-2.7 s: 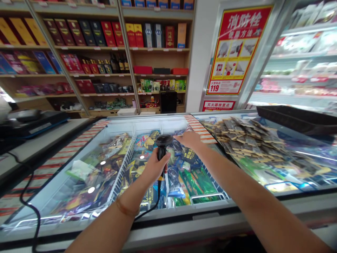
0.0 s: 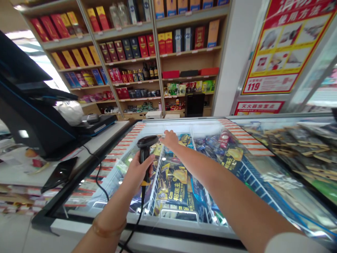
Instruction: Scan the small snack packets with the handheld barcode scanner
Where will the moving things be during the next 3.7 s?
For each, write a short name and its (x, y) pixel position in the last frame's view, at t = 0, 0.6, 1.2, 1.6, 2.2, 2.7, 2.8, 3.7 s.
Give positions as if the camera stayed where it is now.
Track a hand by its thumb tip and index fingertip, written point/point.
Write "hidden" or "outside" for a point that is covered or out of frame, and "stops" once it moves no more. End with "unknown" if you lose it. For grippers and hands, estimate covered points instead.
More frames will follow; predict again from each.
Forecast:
black handheld barcode scanner: (146, 148) (153, 149) (206, 152) (197, 154) (196, 156) (198, 156) (200, 157) (205, 159)
small clear snack packet with tan edges: (160, 139) (154, 137) (185, 138) stops
small clear snack packet with tan edges: hidden hidden hidden outside (260, 143) (210, 147) (210, 148) (213, 138)
left hand: (157, 154)/(150, 157) (165, 155)/(158, 158) (222, 164)/(207, 162) (211, 164)/(199, 163) (211, 164)/(200, 163) (212, 166)/(201, 165) (215, 168)/(202, 166) (217, 172)/(205, 169)
right hand: (159, 139)/(163, 134) (158, 143)/(155, 138) (296, 119)/(298, 114) (329, 130)/outside unknown

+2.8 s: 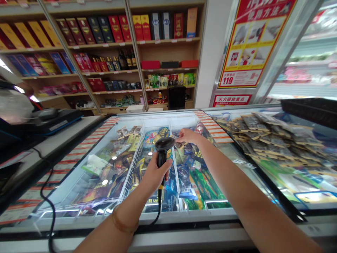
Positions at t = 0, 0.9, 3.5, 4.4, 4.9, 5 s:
black handheld barcode scanner: (163, 150) (169, 151) (165, 144) (166, 148) (174, 151) (174, 151)
small clear snack packet with tan edges: (176, 140) (175, 130) (139, 132) stops
left hand: (174, 159)/(166, 158) (178, 163)/(170, 162) (178, 154)/(169, 155) (178, 156)/(170, 157) (184, 163)/(175, 160) (183, 163)/(175, 160)
right hand: (176, 142)/(178, 137) (174, 126)/(174, 128) unknown

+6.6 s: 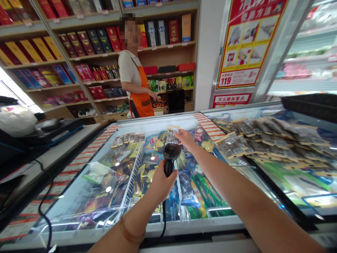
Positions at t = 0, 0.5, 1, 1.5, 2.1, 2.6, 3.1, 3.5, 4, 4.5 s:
black handheld barcode scanner: (171, 157) (170, 157) (131, 160) (110, 175) (147, 159) (174, 157) (166, 155) (171, 157) stops
small clear snack packet with tan edges: (172, 136) (174, 136) (158, 137) (141, 137) stops
small clear snack packet with tan edges: hidden hidden hidden hidden (226, 149) (235, 150) (191, 137) (177, 136) stops
left hand: (180, 170)/(172, 165) (180, 168)/(171, 165) (142, 169)/(136, 172) (119, 183)/(115, 185) (160, 165)/(153, 168) (187, 168)/(177, 165) (179, 165)/(169, 163) (181, 169)/(173, 166) stops
right hand: (172, 133)/(174, 134) (173, 134)/(174, 134) (156, 136)/(161, 130) (142, 138)/(144, 133) (174, 137)/(173, 136) (224, 150)/(229, 141) (186, 132)/(188, 131) (178, 132)/(180, 133) stops

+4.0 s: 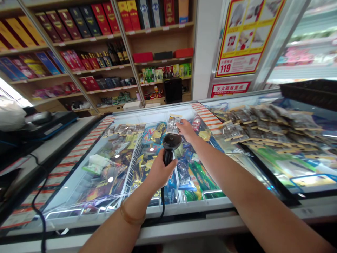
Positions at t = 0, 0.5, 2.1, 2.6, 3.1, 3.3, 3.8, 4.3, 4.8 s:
black handheld barcode scanner: (170, 147) (170, 146) (151, 147) (167, 145) (166, 144) (168, 143) (173, 147) (172, 147) (95, 147)
small clear snack packet with tan edges: (174, 124) (174, 124) (139, 128) (139, 128) (139, 128) (139, 128) (139, 128) (139, 128) hidden
small clear snack packet with tan edges: (232, 131) (232, 131) (232, 131) (205, 127) (184, 124) (180, 126) (179, 126) (180, 125) (139, 124)
left hand: (180, 160)/(172, 155) (179, 158)/(172, 154) (164, 153)/(156, 155) (180, 151)/(171, 151) (179, 152)/(169, 151) (179, 154)/(171, 152) (181, 158)/(175, 156) (182, 157)/(174, 155) (111, 148)/(105, 152)
right hand: (175, 122)/(176, 123) (176, 123)/(176, 123) (185, 129)/(183, 127) unknown

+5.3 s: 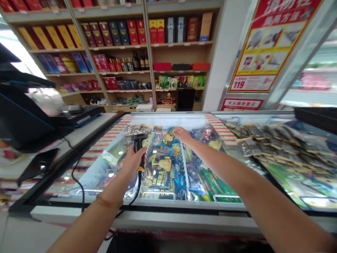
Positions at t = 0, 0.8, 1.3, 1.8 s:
black handheld barcode scanner: (138, 143) (191, 148) (188, 147) (196, 149)
small clear snack packet with tan edges: hidden (231, 147) (206, 137) (203, 136)
left hand: (150, 147)/(143, 149) (202, 154)/(192, 155) (199, 153)/(190, 153) (207, 158)/(196, 156)
right hand: (174, 134)/(172, 129) (213, 148)/(215, 141) (201, 139)/(212, 134) (204, 130)/(203, 133)

